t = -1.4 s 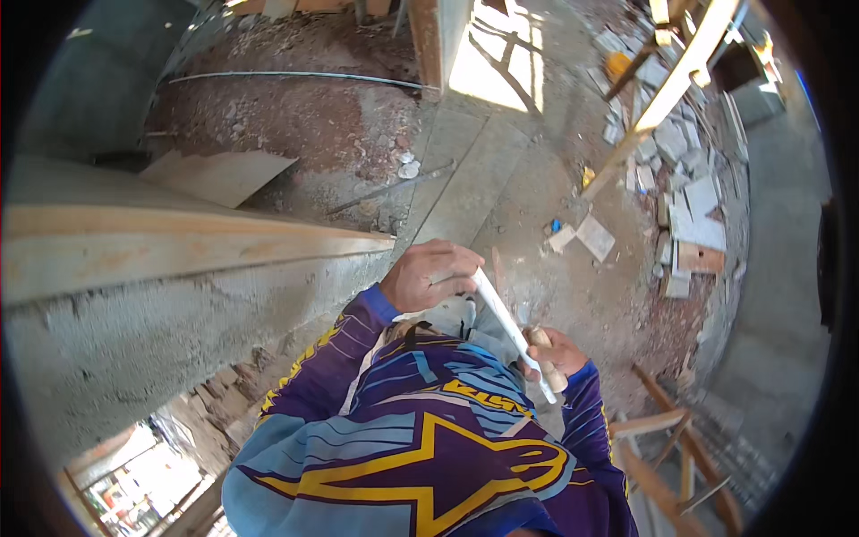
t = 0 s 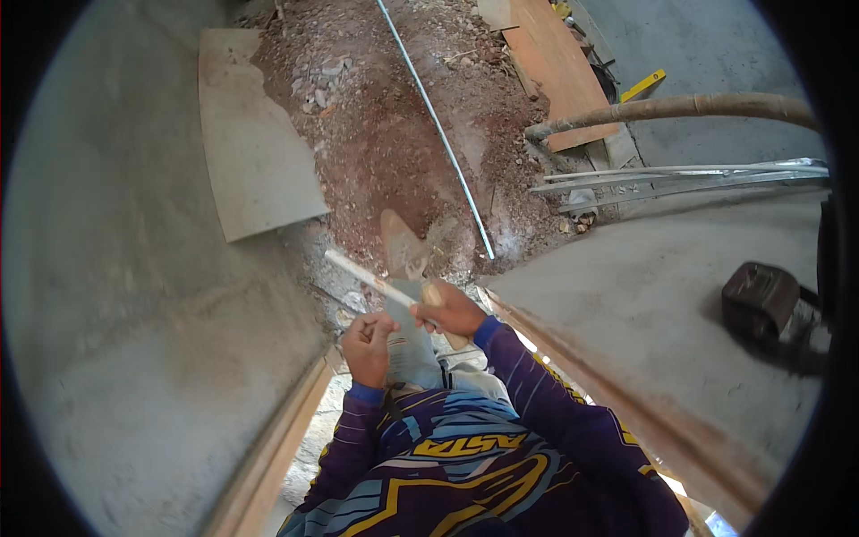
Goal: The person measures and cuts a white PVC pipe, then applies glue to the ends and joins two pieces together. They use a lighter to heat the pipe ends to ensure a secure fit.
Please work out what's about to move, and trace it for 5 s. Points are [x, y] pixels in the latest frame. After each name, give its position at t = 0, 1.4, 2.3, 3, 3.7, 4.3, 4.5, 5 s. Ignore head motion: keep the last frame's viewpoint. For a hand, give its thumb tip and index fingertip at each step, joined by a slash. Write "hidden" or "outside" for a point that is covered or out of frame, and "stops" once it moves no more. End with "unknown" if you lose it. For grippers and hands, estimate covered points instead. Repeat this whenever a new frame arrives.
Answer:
short white PVC pipe: [376, 282] [410, 17] outside outside outside outside outside outside
trowel with wooden handle: [413, 266] outside outside outside outside outside outside outside
left hand: [381, 317]/[384, 321] [420, 26]/[413, 37] outside outside outside outside outside outside
right hand: [414, 311]/[418, 301] outside outside outside outside outside stops

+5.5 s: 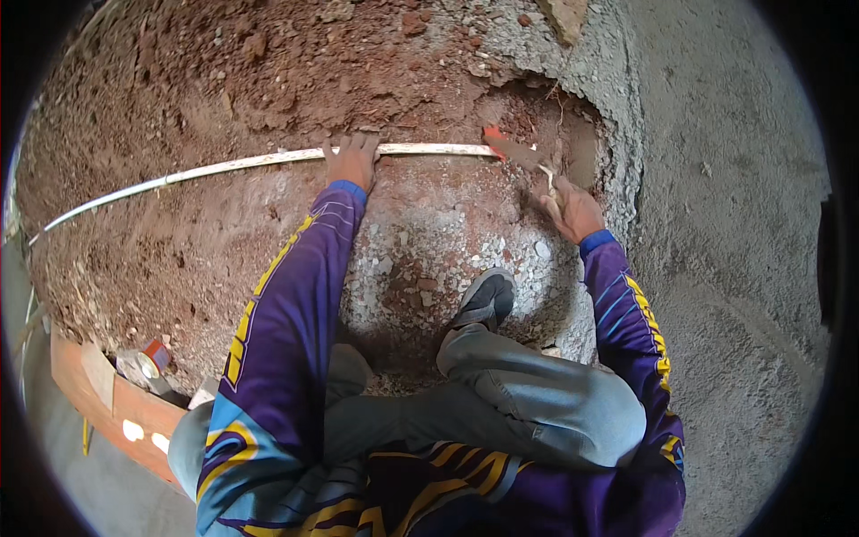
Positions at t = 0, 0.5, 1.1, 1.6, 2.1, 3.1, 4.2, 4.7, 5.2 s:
trowel with wooden handle: [532, 161] [491, 151] [458, 193] [460, 149] [466, 186] [480, 182] [471, 157] [469, 166] [478, 166]
medium dirt-stained white PVC pipe: [336, 153] [347, 146] [339, 140] [340, 97] [337, 150] [344, 146] [349, 134] [347, 136] [360, 83]
left hand: [373, 155]/[375, 142] [373, 143]/[374, 134] [355, 140]/[364, 125] [356, 98]/[370, 79] [392, 162]/[387, 155] [412, 162]/[408, 151] [402, 154]/[405, 133] [400, 153]/[398, 135] [390, 111]/[386, 102]
right hand: [545, 198]/[556, 183] [506, 175]/[516, 167] [493, 213]/[503, 205] [487, 175]/[494, 173] [492, 207]/[500, 197] [509, 204]/[517, 203] [492, 183]/[506, 183] [499, 187]/[506, 183] [503, 201]/[507, 181]

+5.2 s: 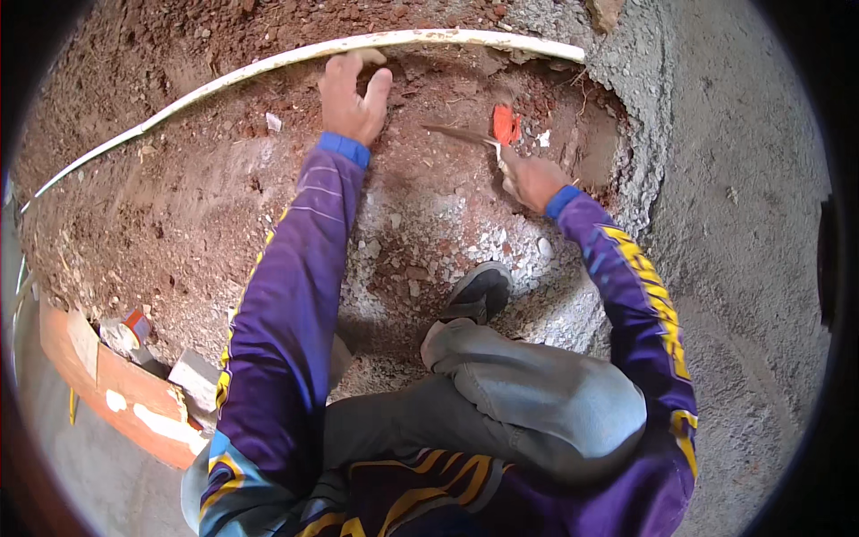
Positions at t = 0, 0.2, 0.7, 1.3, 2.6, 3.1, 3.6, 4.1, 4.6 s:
trowel with wooden handle: [481, 141] [471, 110] [473, 125] [450, 127] [433, 126] [457, 86] [455, 112] [481, 99] [466, 113]
medium dirt-stained white PVC pipe: [356, 43] [334, 16] [312, 9] [329, 6] [326, 12] [321, 16] [328, 12] [328, 13] [339, 9]
left hand: [383, 73]/[380, 63] [360, 40]/[352, 6] outside [357, 2]/outside [363, 3]/outside [356, 2]/outside [355, 8]/outside [352, 9]/outside [363, 7]/outside
right hand: [506, 182]/[512, 161] [488, 175]/[499, 146] [498, 151]/[501, 132] [494, 173]/[493, 144] [475, 167]/[471, 149] [476, 139]/[481, 120] [501, 160]/[496, 141] [510, 175]/[499, 148] [496, 145]/[495, 120]

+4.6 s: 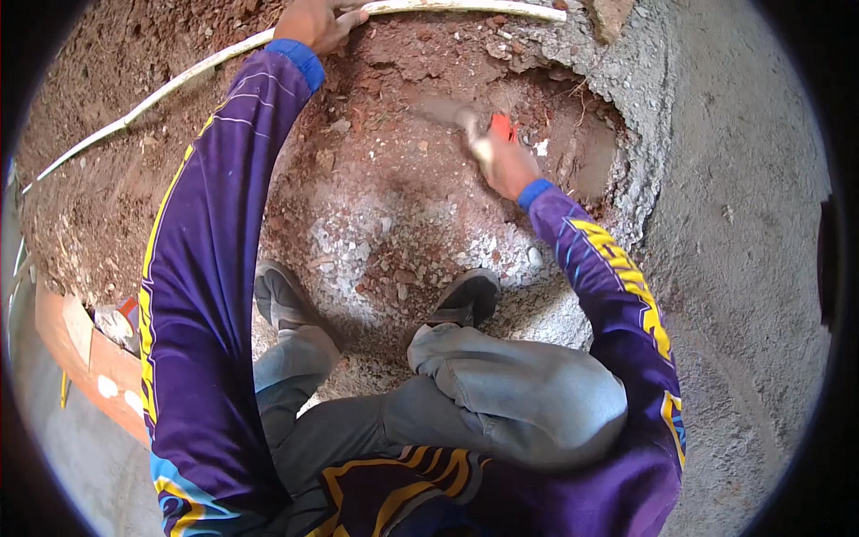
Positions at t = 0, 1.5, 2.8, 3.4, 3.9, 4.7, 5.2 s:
trowel with wooden handle: [459, 121] [425, 109] [403, 119] [354, 120] [374, 121] [303, 119] [449, 149]
medium dirt-stained white PVC pipe: [338, 16] [333, 23] [335, 96] [310, 128] outside outside outside
left hand: [362, 15]/[360, 2] [357, 22]/[355, 7] [318, 118]/[302, 104] [269, 131]/[274, 126] outside/[242, 0] outside/[202, 5] [221, 27]/[239, 26]
right hand: [488, 153]/[488, 128] [449, 143]/[449, 128] [432, 147]/[443, 133] [378, 150]/[379, 135] [409, 143]/[415, 137] [345, 132]/[340, 116] [503, 184]/[488, 154]

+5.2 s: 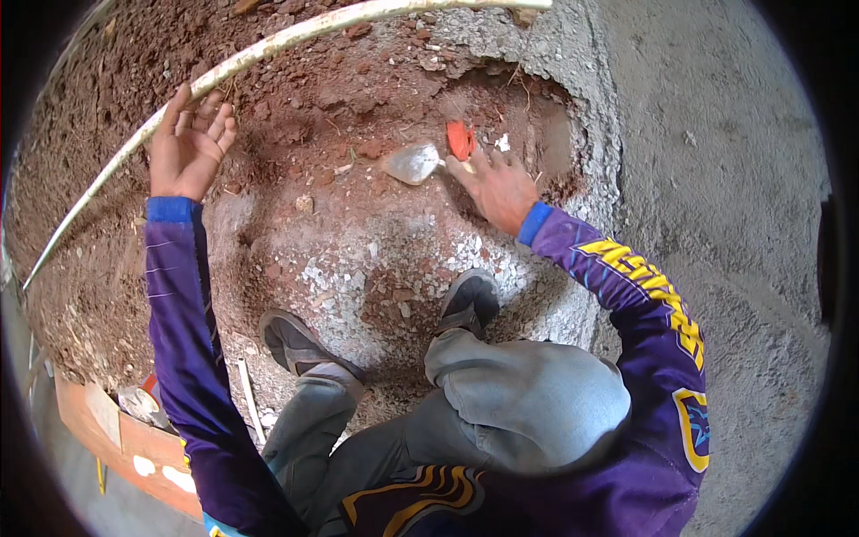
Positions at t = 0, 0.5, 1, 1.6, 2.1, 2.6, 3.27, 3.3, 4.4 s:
trowel with wooden handle: [421, 164] [332, 170] [494, 160] [511, 168] [502, 169] [470, 171] [468, 177] [446, 179] [565, 244]
medium dirt-stained white PVC pipe: [289, 36] [273, 56] [284, 62] [306, 88] [311, 121] [315, 144] [304, 143] [305, 141] [306, 165]
left hand: [190, 91]/[205, 88] [223, 77]/[231, 83] [221, 88]/[229, 93] [231, 114]/[239, 118] [240, 137]/[249, 141] [262, 149]/[272, 153] [267, 145]/[274, 149] [266, 145]/[274, 149] [321, 205]/[316, 194]
right hand: [479, 184]/[459, 160] [381, 175]/[361, 163] [546, 182]/[521, 159] [560, 188]/[538, 168] [553, 188]/[529, 170] [520, 190]/[496, 170] [514, 192]/[496, 172] [502, 196]/[482, 174] [617, 247]/[598, 251]

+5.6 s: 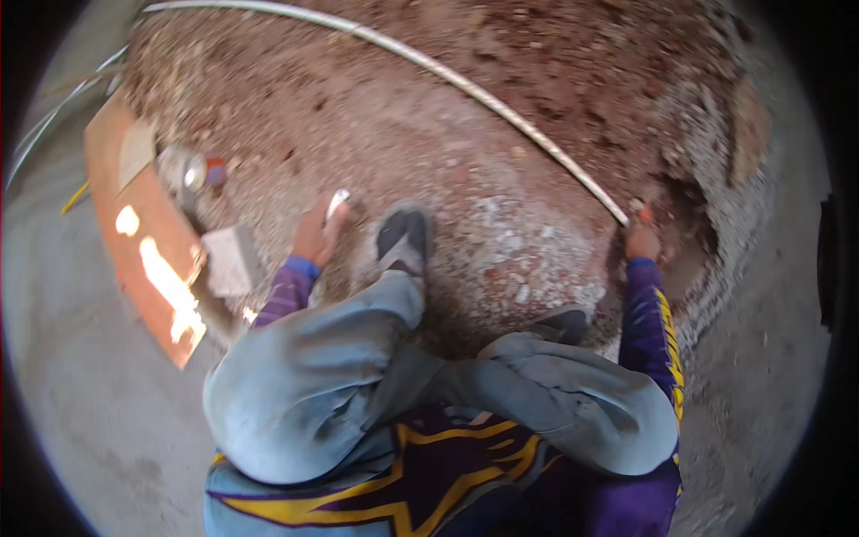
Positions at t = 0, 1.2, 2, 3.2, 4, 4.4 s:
short white PVC pipe: [336, 204] [297, 159] [306, 144] [337, 174] [327, 135] [327, 135]
medium dirt-stained white PVC pipe: [503, 110] [584, 87] [467, 112] [292, 139] stops
small glue can with white cap: [205, 172] [205, 172] [205, 172] [205, 172] [253, 190] [279, 211]
left hand: [342, 208]/[342, 200] [200, 151]/[204, 141] [197, 116]/[217, 99] [233, 146]/[224, 150] [283, 182]/[252, 180] [317, 210]/[275, 194]
right hand: [630, 230]/[635, 222] [689, 262]/[698, 268] [651, 268]/[670, 279] [299, 172]/[308, 156] [242, 205]/[250, 170] [270, 216]/[279, 190]

